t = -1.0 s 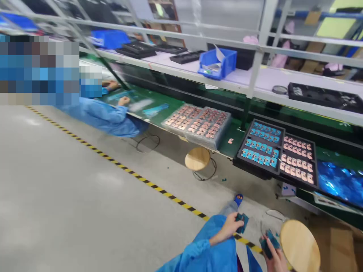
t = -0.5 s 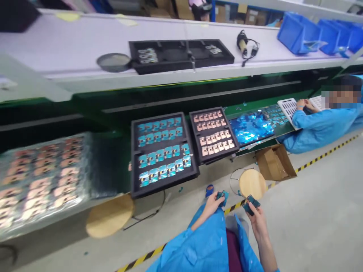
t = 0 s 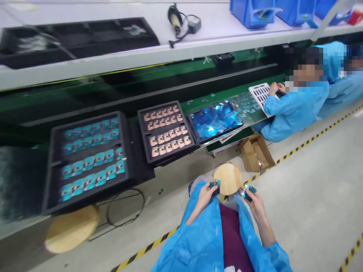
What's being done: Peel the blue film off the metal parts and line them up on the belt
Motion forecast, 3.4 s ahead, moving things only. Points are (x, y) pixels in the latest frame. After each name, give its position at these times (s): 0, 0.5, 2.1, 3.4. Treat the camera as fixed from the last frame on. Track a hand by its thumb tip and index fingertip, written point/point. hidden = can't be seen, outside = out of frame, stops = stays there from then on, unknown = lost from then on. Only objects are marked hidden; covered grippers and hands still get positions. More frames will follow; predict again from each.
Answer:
bunch of blue-filmed metal parts: (215, 187) (229, 151) (247, 117) (244, 120)
bunch of blue-filmed metal parts: (247, 192) (254, 154) hidden (250, 116)
left hand: (218, 186)/(216, 184) (232, 150)/(229, 149) (248, 119)/(249, 118) (246, 120)/(245, 121)
right hand: (246, 190)/(245, 188) (251, 151)/(250, 153) unknown

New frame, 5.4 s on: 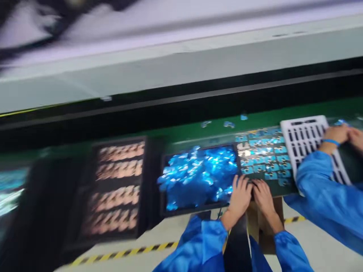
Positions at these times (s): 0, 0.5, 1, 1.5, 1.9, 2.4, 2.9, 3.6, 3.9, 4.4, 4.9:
blue-filmed metal part: (206, 124) (206, 124) (206, 124) (217, 122) (231, 136) (275, 194) hidden hidden hidden hidden hidden
blue-filmed metal part: (229, 124) (229, 124) (229, 123) (218, 123) (232, 136) (277, 194) (282, 196) (272, 186) (271, 183) (268, 191) hidden
blue-filmed metal part: (244, 117) (244, 117) (248, 116) (265, 178) (290, 200) (289, 194) (283, 192) stops
right hand: (257, 191)/(249, 182) (255, 142)/(253, 136) (246, 119)/(251, 115) (261, 181)/(261, 178) (284, 196)/(290, 195) (285, 191)/(291, 192) (273, 198)/(270, 196) (263, 184)/(266, 183) (264, 182)/(267, 181) (265, 184)/(268, 181) (271, 193)/(269, 195)

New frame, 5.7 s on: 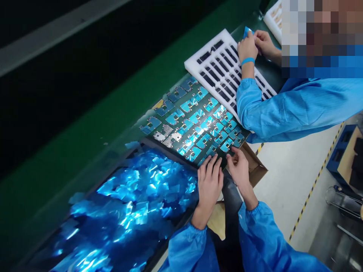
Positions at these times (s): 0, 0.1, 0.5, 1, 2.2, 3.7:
left hand: (219, 169)/(222, 158) (217, 170)/(220, 159) (211, 174)/(216, 165) (204, 179)/(208, 170) (187, 195)/(190, 188) (198, 200)/(200, 190)
right hand: (229, 154)/(230, 148) (230, 154)/(229, 147) (222, 158)/(221, 146) (224, 156)/(223, 143) (231, 147)/(239, 135) (202, 186)/(204, 172)

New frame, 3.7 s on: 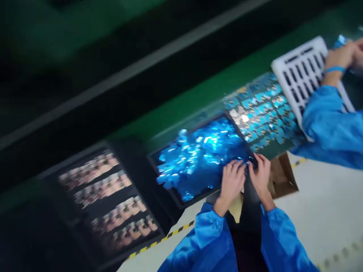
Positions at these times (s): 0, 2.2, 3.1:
right hand: (253, 163)/(256, 154) (190, 205)/(219, 194) outside/(29, 264)

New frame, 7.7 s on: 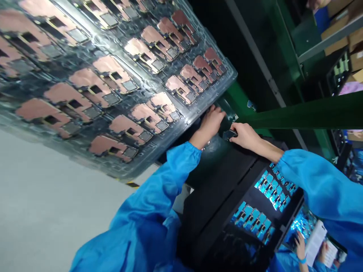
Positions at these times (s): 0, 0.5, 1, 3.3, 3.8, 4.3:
left hand: (216, 120)/(225, 119) (216, 146)/(224, 137) (209, 146)/(214, 139) unknown

